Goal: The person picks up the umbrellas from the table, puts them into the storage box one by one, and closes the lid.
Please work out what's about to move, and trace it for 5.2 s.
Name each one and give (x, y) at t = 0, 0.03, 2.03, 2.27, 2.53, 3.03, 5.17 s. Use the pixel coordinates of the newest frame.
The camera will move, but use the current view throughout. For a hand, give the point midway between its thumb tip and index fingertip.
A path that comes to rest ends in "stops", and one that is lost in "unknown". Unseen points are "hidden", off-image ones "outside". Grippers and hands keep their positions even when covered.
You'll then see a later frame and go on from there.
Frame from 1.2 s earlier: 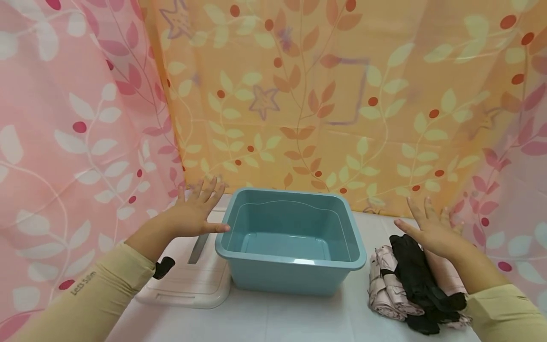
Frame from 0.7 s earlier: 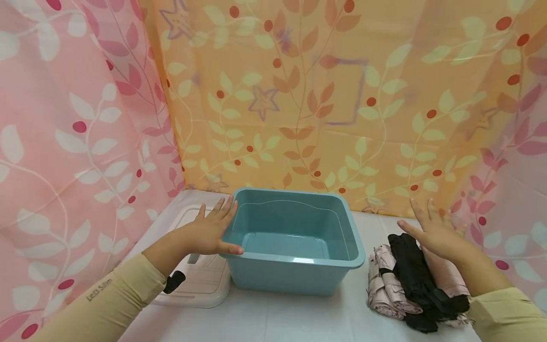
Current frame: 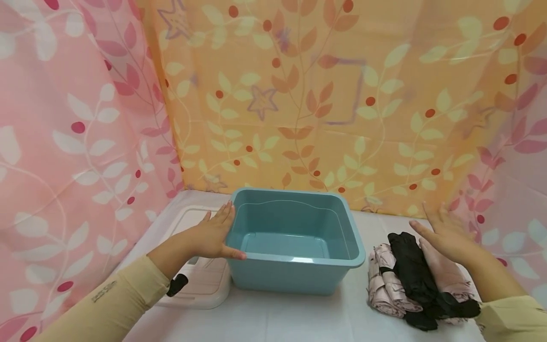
pale pink folded umbrella: (444, 270) (444, 270) (444, 272) (444, 273) (445, 273) (443, 271) (385, 207)
right hand: (420, 212) (422, 212) (443, 271) unknown

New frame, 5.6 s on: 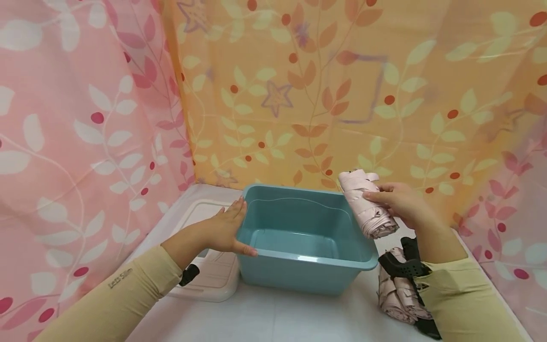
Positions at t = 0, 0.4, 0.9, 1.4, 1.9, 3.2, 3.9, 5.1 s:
pale pink folded umbrella: (368, 203) (337, 203) (306, 206) (283, 214) (271, 221) (268, 241) (285, 241) (285, 241)
right hand: (365, 194) (334, 197) (304, 203) (284, 213) (267, 220) (264, 226) (268, 217) (319, 189)

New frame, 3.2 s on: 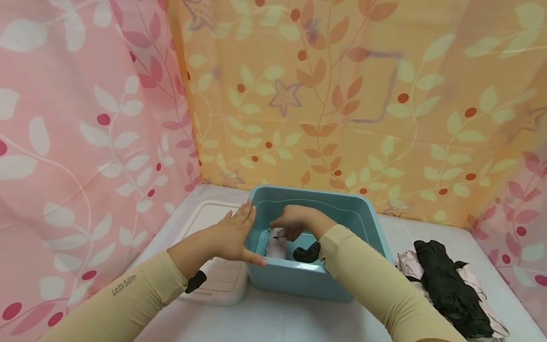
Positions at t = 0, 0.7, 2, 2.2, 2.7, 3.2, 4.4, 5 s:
pale pink folded umbrella: (278, 246) (297, 247) stops
right hand: (273, 229) (277, 220) (330, 191) (360, 190) (424, 215) (456, 236) (450, 268) (448, 269)

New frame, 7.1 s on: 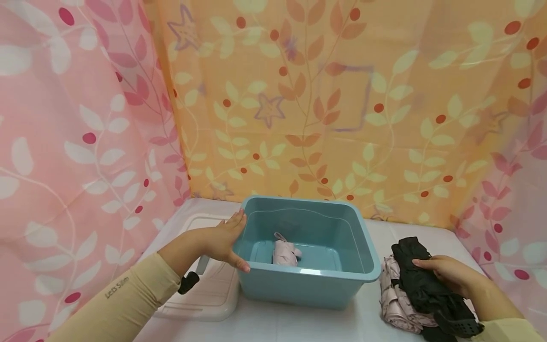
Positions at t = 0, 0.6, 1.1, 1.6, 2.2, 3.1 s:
black folded umbrella: (419, 275) (418, 271) (414, 249) (410, 225) (361, 211) hidden

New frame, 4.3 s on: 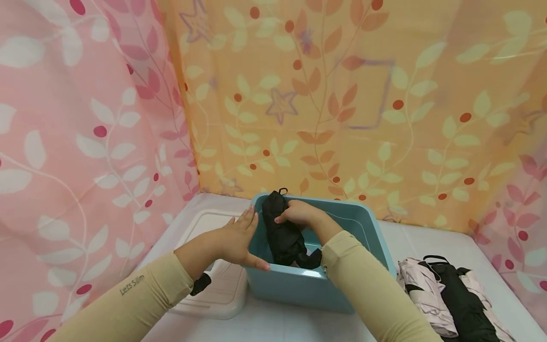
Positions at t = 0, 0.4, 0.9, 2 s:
black folded umbrella: (282, 229) (278, 229) (270, 232) (272, 244)

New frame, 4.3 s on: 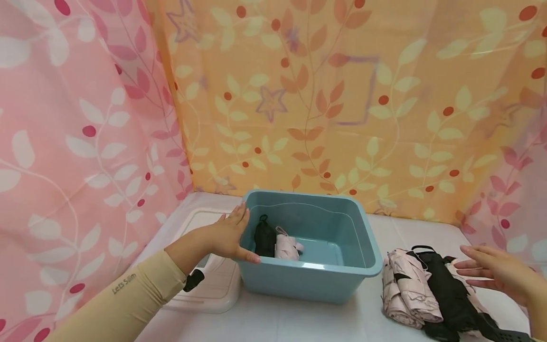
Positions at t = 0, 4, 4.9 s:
black folded umbrella with loop strap: (447, 291) hidden (336, 210)

